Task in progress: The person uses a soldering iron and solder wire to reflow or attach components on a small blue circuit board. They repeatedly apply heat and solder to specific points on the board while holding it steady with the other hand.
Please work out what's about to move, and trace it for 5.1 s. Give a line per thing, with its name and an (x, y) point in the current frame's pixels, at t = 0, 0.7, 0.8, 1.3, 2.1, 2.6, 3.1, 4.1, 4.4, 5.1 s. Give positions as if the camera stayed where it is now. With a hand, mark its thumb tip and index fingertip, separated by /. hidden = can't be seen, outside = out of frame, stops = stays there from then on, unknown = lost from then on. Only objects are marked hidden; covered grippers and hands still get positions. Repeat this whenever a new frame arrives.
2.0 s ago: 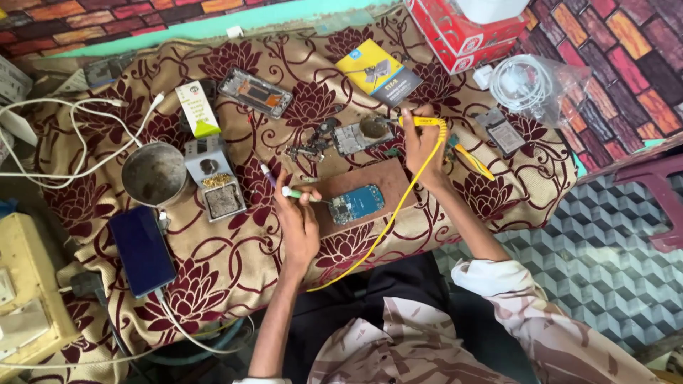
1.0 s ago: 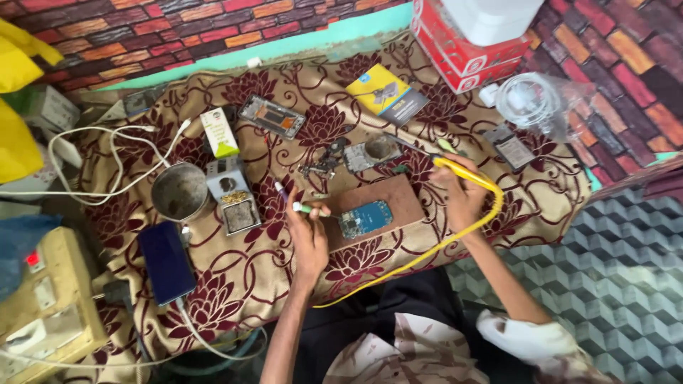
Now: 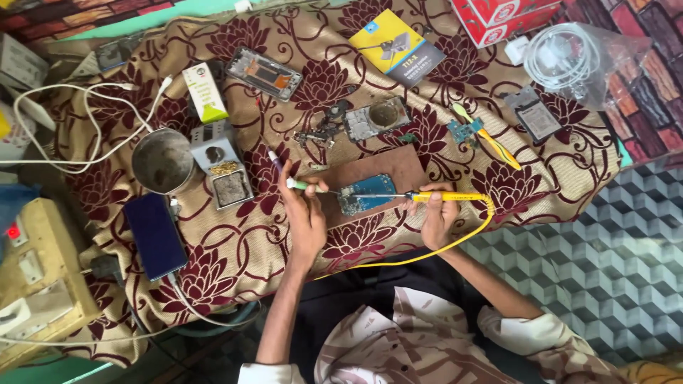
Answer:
yellow soldering iron: (427, 196) (434, 255) (431, 263) (436, 275) (442, 238) (455, 210) (466, 212) (480, 258) (479, 255) (492, 257)
green screwdriver with white cap: (306, 187) (317, 247) (314, 257) (328, 264) (336, 229) (349, 204) (361, 206) (375, 249) (377, 250) (389, 251)
left hand: (306, 188)/(290, 161) (317, 249)/(299, 225) (316, 258)/(297, 234) (328, 264)/(311, 241) (336, 227)/(319, 205) (348, 204)/(332, 180) (361, 206)/(346, 183) (374, 248)/(360, 227) (376, 249)/(362, 227) (387, 250)/(373, 228)
right hand: (435, 188)/(421, 183) (440, 251)/(427, 242) (441, 255)/(427, 247) (444, 265)/(432, 260) (448, 226)/(435, 224) (463, 196)/(448, 196) (473, 201)/(459, 200) (488, 246)/(474, 243) (486, 245)/(472, 245) (498, 246)/(484, 247)

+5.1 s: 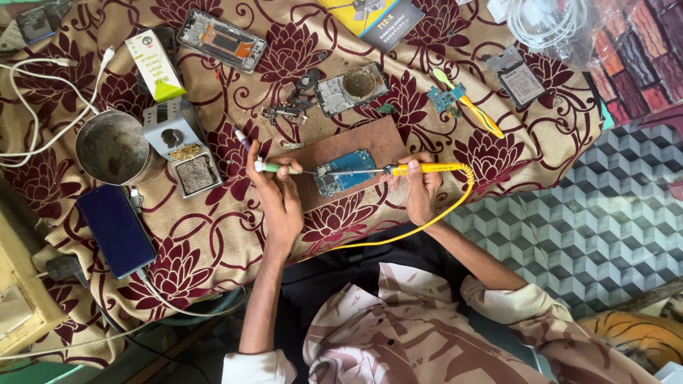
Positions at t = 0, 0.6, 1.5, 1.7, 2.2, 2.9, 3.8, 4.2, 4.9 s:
yellow soldering iron: (406, 169) (413, 172) (418, 165) (422, 161) (423, 150) (433, 143) (447, 141) (454, 133) (461, 129)
green screwdriver with white cap: (279, 169) (284, 173) (292, 165) (293, 162) (296, 151) (307, 144) (321, 140) (325, 135) (338, 127)
left hand: (278, 167)/(253, 138) (285, 173)/(260, 143) (292, 163)/(268, 135) (294, 158)/(270, 131) (297, 146)/(272, 119) (308, 142)/(285, 116) (321, 136)/(298, 108) (324, 133)/(301, 101) (338, 129)/(317, 99)
right hand: (411, 153)/(397, 157) (420, 156)/(404, 157) (427, 143)/(409, 146) (431, 140)/(413, 143) (432, 130)/(416, 133) (442, 124)/(427, 126) (452, 119)/(437, 121) (455, 107)/(443, 112) (470, 114)/(455, 116)

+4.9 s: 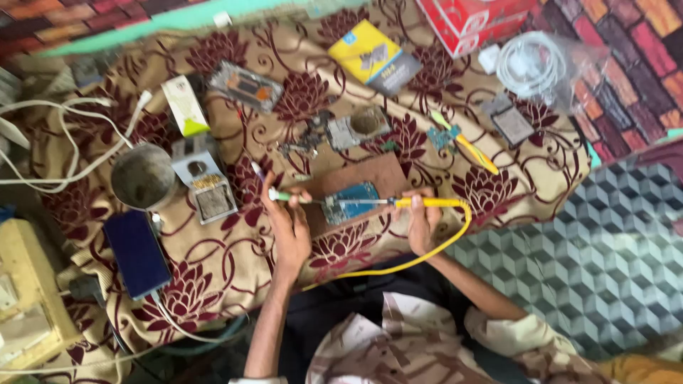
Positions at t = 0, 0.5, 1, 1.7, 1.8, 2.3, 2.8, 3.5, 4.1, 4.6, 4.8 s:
yellow soldering iron: (408, 203) (422, 188) (449, 188) (420, 174) (404, 171) (472, 169) (460, 185) (452, 193) (450, 190) (449, 188) (448, 184)
green screwdriver with white cap: (290, 198) (305, 184) (303, 180) (311, 184) (318, 185) (326, 145) (333, 165) (321, 166) (320, 174) (316, 183) (316, 185)
small blue circuit board: (350, 204) (350, 204) (350, 204) (342, 175) (343, 176) (341, 173) (340, 184) (345, 186) (351, 191) stops
left hand: (291, 199)/(271, 173) (307, 187)/(286, 156) (300, 175)/(282, 149) (311, 174)/(303, 153) (319, 176)/(314, 153) (323, 148)/(330, 117) (322, 172)/(336, 154) (322, 157)/(322, 146) (321, 171)/(322, 155) (316, 179)/(325, 168) (312, 177)/(323, 167)
right hand: (415, 190)/(403, 190) (427, 172)/(413, 173) (458, 170)/(443, 173) (419, 162)/(411, 158) (404, 157)/(396, 153) (483, 154)/(470, 154) (471, 184)/(461, 178) (459, 183)/(449, 184) (458, 185)/(449, 188) (453, 179)/(446, 183) (458, 168)/(443, 175)

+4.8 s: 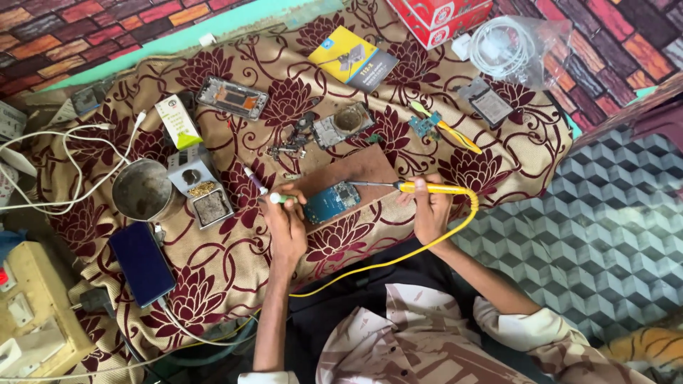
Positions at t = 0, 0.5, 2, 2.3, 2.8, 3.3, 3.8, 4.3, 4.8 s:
yellow soldering iron: (412, 187) (417, 173) (418, 164) (400, 132) (368, 123) (366, 111) (412, 135) (429, 167) (425, 171)
green screwdriver with white cap: (285, 199) (279, 195) (275, 206) (274, 210) (271, 208) (267, 203) (273, 198) (280, 193) (282, 196)
left hand: (280, 192)/(291, 181) (278, 188)/(285, 180) (274, 203)/(281, 194) (272, 207)/(281, 196) (267, 209)/(278, 195) (265, 197)/(276, 185) (271, 193)/(280, 183) (278, 188)/(288, 179) (279, 192)/(288, 184)
right hand: (418, 171)/(407, 179) (438, 150)/(415, 153) (432, 146)/(418, 147) (398, 113)/(393, 120) (362, 110)/(362, 117) (349, 91)/(351, 107) (413, 125)/(405, 116) (450, 144)/(425, 149) (441, 157)/(418, 162)

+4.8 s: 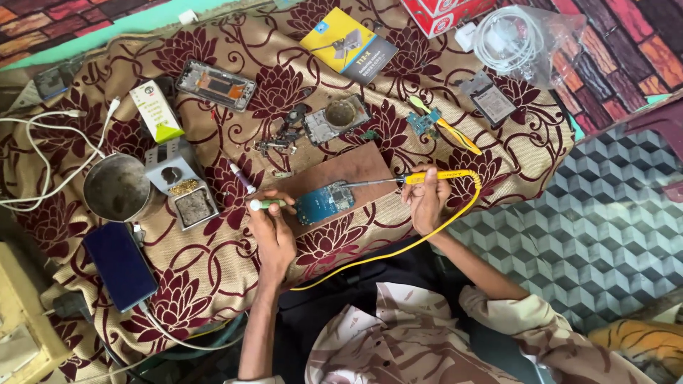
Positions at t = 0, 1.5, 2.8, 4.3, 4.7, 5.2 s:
yellow soldering iron: (418, 178) (416, 184) (408, 192) (415, 193) (407, 196) (406, 194)
green screwdriver with white cap: (270, 204) (269, 211) (260, 213) stops
left hand: (266, 201)/(276, 190) (267, 208)/(273, 201) (260, 210)/(266, 202) stops
right hand: (434, 164)/(411, 167) (438, 166)/(414, 167) (425, 182)/(404, 181) (438, 174)/(411, 179) (428, 172)/(405, 181) (427, 173)/(404, 180)

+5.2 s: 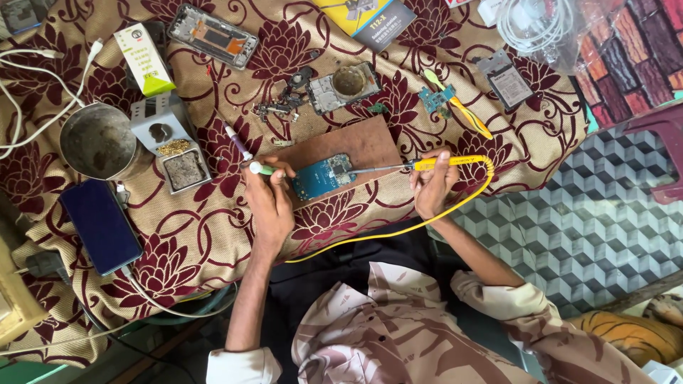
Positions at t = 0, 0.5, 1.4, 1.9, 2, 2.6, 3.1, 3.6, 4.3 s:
yellow soldering iron: (426, 164) (426, 162) (419, 166) (414, 164) (412, 164) (426, 164) (430, 169) (436, 180) (425, 135)
green screwdriver with white cap: (268, 171) (267, 171) (269, 173) (270, 173) (270, 174) (263, 178) (258, 197) (307, 204) (290, 203)
small blue circuit board: (322, 177) (322, 177) (319, 177) (321, 175) (320, 176) (318, 182) (318, 194) (333, 201) (323, 192)
left hand: (273, 167)/(275, 161) (273, 166)/(273, 160) (277, 167)/(276, 164) (280, 166)/(277, 167) (281, 168)/(278, 167) (268, 167)/(270, 164) (267, 182)/(273, 172) (317, 193)/(322, 186) (298, 188)/(304, 179)
right hand: (451, 144)/(425, 150) (448, 142)/(422, 148) (437, 147)/(415, 154) (426, 146)/(410, 152) (424, 146)/(407, 151) (453, 143)/(424, 145) (457, 148)/(427, 145) (463, 164)/(436, 156) (434, 111)/(415, 105)

